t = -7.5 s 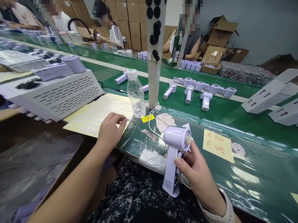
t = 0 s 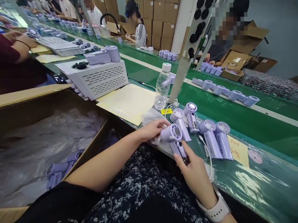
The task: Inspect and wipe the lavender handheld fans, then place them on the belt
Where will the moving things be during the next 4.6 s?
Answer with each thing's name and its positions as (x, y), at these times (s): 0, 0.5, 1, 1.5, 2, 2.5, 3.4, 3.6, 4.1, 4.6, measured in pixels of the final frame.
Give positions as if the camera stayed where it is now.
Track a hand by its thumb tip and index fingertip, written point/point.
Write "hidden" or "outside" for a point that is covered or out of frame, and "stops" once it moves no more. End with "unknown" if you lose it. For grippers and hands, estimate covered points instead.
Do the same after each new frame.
lavender handheld fan: (176, 141) (169, 146) (176, 144) (162, 147) (119, 150) hidden hidden hidden hidden hidden
clear plastic bag: (153, 123) (155, 120) (167, 130) (160, 144) (119, 149) hidden hidden hidden hidden hidden
lavender handheld fan: (210, 138) (210, 138) (210, 138) (210, 138) (210, 138) (213, 131) (163, 151) (163, 139) (164, 125) (164, 127)
lavender handheld fan: (224, 139) (224, 139) (224, 139) (224, 139) (224, 139) (226, 130) (189, 146) (185, 136) (181, 122) (178, 120)
white charging cable: (211, 166) (211, 166) (211, 166) (211, 166) (211, 166) (211, 166) (211, 166) (199, 182) (181, 190) (174, 181)
left hand: (166, 132)/(169, 130) (169, 131)/(178, 122) (168, 130)/(178, 121) (153, 110)/(157, 90) (117, 153)/(121, 146) (144, 155)/(150, 145) (155, 146)/(175, 148) (153, 130)/(171, 139) (151, 115)/(172, 128) (149, 118)/(172, 129)
right hand: (176, 154)/(177, 141) (172, 155)/(171, 142) (177, 153)/(178, 152) (178, 158)/(172, 163) (177, 156)/(175, 143) (213, 138)/(215, 145) (195, 144)/(179, 162) (198, 136)/(200, 139) (177, 158)/(179, 172) (175, 156)/(170, 163)

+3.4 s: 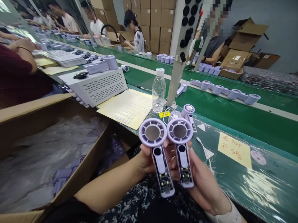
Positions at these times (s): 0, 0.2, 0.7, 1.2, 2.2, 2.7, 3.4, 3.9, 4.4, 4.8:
lavender handheld fan: (158, 155) (156, 144) (156, 130) (155, 132) (161, 136) (170, 139) (169, 141) (173, 148) stops
lavender handheld fan: (183, 150) (175, 140) (171, 126) (169, 124) (175, 129) (178, 117) (181, 133) (187, 133) hidden hidden
white charging cable: (208, 160) (198, 186) (175, 194) (168, 186) (206, 147) stops
left hand: (147, 151)/(170, 151) (144, 135)/(164, 143) (142, 121)/(165, 132) (140, 124)/(165, 133) (142, 127)/(169, 137) (172, 145)/(184, 139) (162, 130)/(176, 143) (170, 137)/(187, 140) (175, 138)/(187, 138) (173, 139)/(186, 138)
right hand: (190, 147)/(174, 166) (196, 138)/(198, 141) (172, 162)/(174, 176) (169, 160)/(165, 167) (207, 140)/(208, 130) (184, 147)/(178, 145) (181, 155)/(174, 158) (190, 148)/(184, 153) (186, 149)/(181, 151) (187, 150)/(182, 154)

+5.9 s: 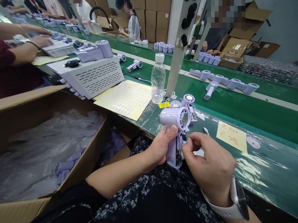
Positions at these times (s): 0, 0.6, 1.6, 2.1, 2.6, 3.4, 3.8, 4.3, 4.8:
lavender handheld fan: (175, 134) (175, 135) (176, 137) (173, 137) (170, 136) (173, 140) (170, 136) (164, 129) (142, 120)
lavender handheld fan: hidden hidden hidden (190, 124) (188, 124) (191, 135) (186, 140) (181, 127) (156, 118)
lavender handheld fan: (211, 89) (211, 89) (211, 89) (211, 89) (211, 89) (211, 89) (211, 89) (211, 89) (238, 95)
left hand: (177, 125)/(186, 126) (177, 126)/(187, 125) (184, 141)/(185, 134) (183, 142)/(186, 136) (180, 138)/(184, 136) (183, 140)/(184, 139) (172, 133)/(177, 139) (160, 113)/(173, 128) unknown
right hand: (192, 138)/(187, 142) (193, 137)/(188, 141) (189, 138)/(184, 141) (184, 138)/(180, 144) (182, 138)/(178, 136) (181, 143)/(179, 150) (191, 148)/(187, 154) (191, 166)/(182, 156) (231, 102)/(234, 102)

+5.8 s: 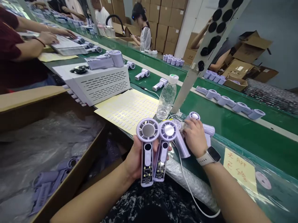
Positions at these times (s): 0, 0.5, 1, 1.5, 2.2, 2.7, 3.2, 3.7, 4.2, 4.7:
lavender handheld fan: (148, 150) (151, 153) (154, 155) (173, 147) (200, 165) (190, 161) (183, 155) (189, 158) (186, 159) (196, 163)
lavender handheld fan: (164, 149) (167, 153) (170, 157) (195, 141) (244, 191) (221, 177) (218, 174) (219, 174) (224, 178) (233, 187)
off-white wiping cloth: (183, 128) (185, 159) hidden hidden (200, 155) stops
right hand: (188, 131)/(184, 134) (180, 151)/(176, 132) unknown

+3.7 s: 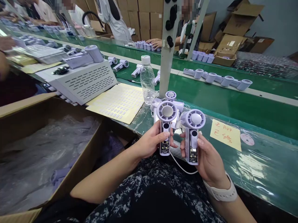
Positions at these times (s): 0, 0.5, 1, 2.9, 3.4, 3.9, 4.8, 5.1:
lavender handheld fan: (165, 126) (164, 128) (173, 129) (194, 147) (188, 142) (180, 135) (185, 140) (183, 130)
lavender handheld fan: (193, 134) (197, 136) (202, 141) (238, 153) (237, 150) (236, 146) (227, 151) (210, 132)
left hand: (172, 133)/(172, 128) (169, 130)/(170, 128) (175, 124)/(176, 125) (189, 151)/(185, 137) unknown
right hand: (195, 136)/(185, 133) (194, 137)/(187, 136) (211, 135)/(197, 133) (211, 153)/(213, 136) unknown

